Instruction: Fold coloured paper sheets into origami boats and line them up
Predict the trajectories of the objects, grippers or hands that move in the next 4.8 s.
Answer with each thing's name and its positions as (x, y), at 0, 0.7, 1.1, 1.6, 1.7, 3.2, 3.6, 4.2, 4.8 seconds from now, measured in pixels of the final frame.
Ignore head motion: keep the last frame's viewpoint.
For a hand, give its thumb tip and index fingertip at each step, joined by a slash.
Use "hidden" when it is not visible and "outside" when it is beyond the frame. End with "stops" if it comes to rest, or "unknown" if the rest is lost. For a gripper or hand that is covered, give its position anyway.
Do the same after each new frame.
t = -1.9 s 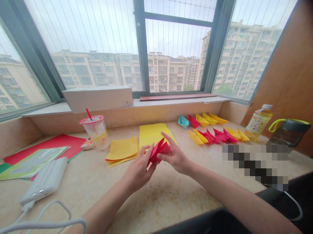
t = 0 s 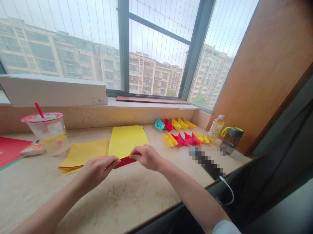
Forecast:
red origami boat: (126, 161) (122, 167) (125, 166) (126, 165) (125, 157) hidden (212, 156) stops
stack of large yellow paper sheets: (128, 140) (128, 140) (128, 140) (128, 140) (128, 140) (129, 144) (128, 143) (118, 148) (118, 151)
green paper sheet: hidden hidden hidden hidden hidden hidden (119, 163) (126, 166) (145, 146)
left hand: (118, 163)/(116, 166) (121, 172)/(124, 169) (121, 169)/(125, 168) (121, 166)/(124, 164) (114, 158)/(118, 150) (110, 164)/(115, 159) (108, 163)/(110, 165) (95, 145)/(106, 145) (96, 148)/(95, 138)
right hand: (131, 157)/(130, 158) (129, 170)/(128, 167) (131, 170)/(129, 169) (131, 166)/(133, 167) (132, 160)/(134, 161) unknown

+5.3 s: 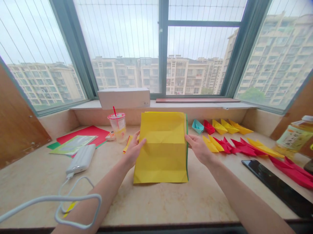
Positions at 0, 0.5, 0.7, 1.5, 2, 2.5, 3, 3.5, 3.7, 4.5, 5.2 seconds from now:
stack of large yellow paper sheets: (162, 147) (153, 153) (150, 154) (133, 174) stops
green paper sheet: (187, 148) (193, 131) (218, 115) (167, 145) (167, 153) (167, 142) (168, 155) (170, 152) (169, 149) (161, 140) (159, 136)
left hand: (147, 138)/(144, 131) (141, 142)/(137, 136) (140, 143)/(137, 133) (152, 142)/(151, 136) (151, 142)/(152, 139) (149, 141)/(149, 135) (148, 142)/(150, 139) (152, 142)/(156, 140) (153, 144)/(155, 140) (149, 138)/(154, 136) (158, 146)/(161, 142)
right hand: (185, 135)/(178, 139) (208, 124)/(207, 131) (233, 121)/(228, 124) (182, 142)/(179, 133) (183, 142)/(180, 140) (184, 139)/(182, 135) (187, 135)/(180, 133) (183, 138)/(185, 130) (182, 139)/(185, 134) (179, 153)/(170, 150) (168, 161)/(161, 156)

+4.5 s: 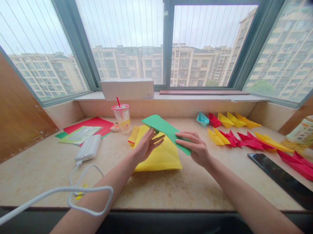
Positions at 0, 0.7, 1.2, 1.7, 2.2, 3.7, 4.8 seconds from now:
green paper sheet: (166, 131) (165, 128) (174, 133) (172, 148) (170, 152) (162, 127) (170, 136)
left hand: (154, 129)/(159, 127) (163, 137)/(166, 133) (169, 144)/(171, 137) (164, 138)/(165, 133) (165, 143)/(165, 135) (152, 127)/(146, 130) (172, 143)/(174, 145)
right hand: (185, 145)/(176, 142) (173, 152)/(166, 147) (174, 143)/(176, 140) (198, 123)/(181, 133) (179, 143)/(175, 136) (179, 139)/(185, 122) (178, 141)/(178, 128)

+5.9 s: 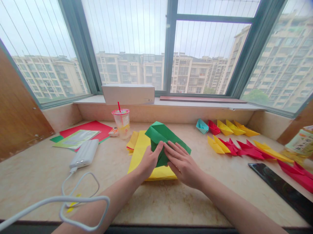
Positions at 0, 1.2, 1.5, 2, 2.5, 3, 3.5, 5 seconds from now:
green paper sheet: (165, 138) (165, 145) (170, 149) (168, 150) (161, 148) (163, 139) (165, 137) (169, 130)
left hand: (163, 143)/(166, 144) (168, 154)/(167, 155) (166, 153)/(164, 148) (164, 151)/(161, 136) (175, 162)/(176, 153) (157, 139)/(164, 137) (157, 139)/(161, 134) (151, 133)/(148, 130)
right hand: (171, 163)/(161, 150) (173, 159)/(172, 141) (174, 158)/(172, 155) (176, 158)/(172, 157) (174, 158)/(167, 157) (180, 146)/(180, 143) (184, 141)/(188, 133) (186, 140)/(182, 141)

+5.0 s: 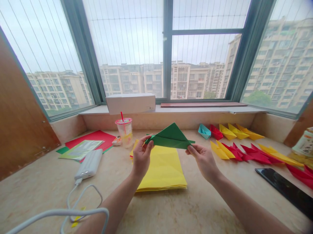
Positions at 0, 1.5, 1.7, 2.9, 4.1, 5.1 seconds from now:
green paper sheet: (171, 138) (173, 139) (174, 139) (171, 149) (177, 157) (181, 167)
left hand: (154, 142)/(151, 138) (158, 148)/(160, 142) (159, 148)/(161, 143) (168, 153)/(160, 138) (170, 160)/(170, 152) (177, 169)/(178, 149)
right hand: (188, 147)/(185, 148) (191, 146)/(190, 140) (192, 148)/(189, 143) (182, 160)/(177, 150) (192, 156)/(185, 155) (183, 152)/(181, 151)

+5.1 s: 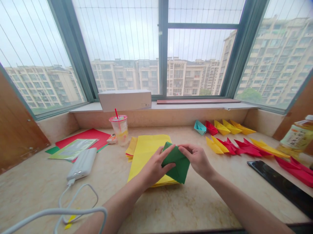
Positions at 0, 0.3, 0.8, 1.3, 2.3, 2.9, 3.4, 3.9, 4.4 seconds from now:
green paper sheet: (177, 162) (170, 151) (173, 152) (173, 153) (173, 154) (177, 158) (174, 157) stops
left hand: (174, 164)/(174, 146) (168, 153)/(163, 136) (174, 161)/(170, 143) (175, 160)/(179, 166) (173, 156)/(166, 154) (174, 162)/(174, 159) (173, 156)/(169, 157) (173, 154)/(165, 145) (172, 157)/(173, 146)
right hand: (180, 148)/(177, 147) (179, 150)/(173, 143) (177, 157)/(171, 154) (177, 153)/(180, 158) (182, 148)/(180, 159) (179, 154)/(173, 158) (179, 151)/(174, 155) (178, 150)/(178, 150) (178, 150)/(178, 151)

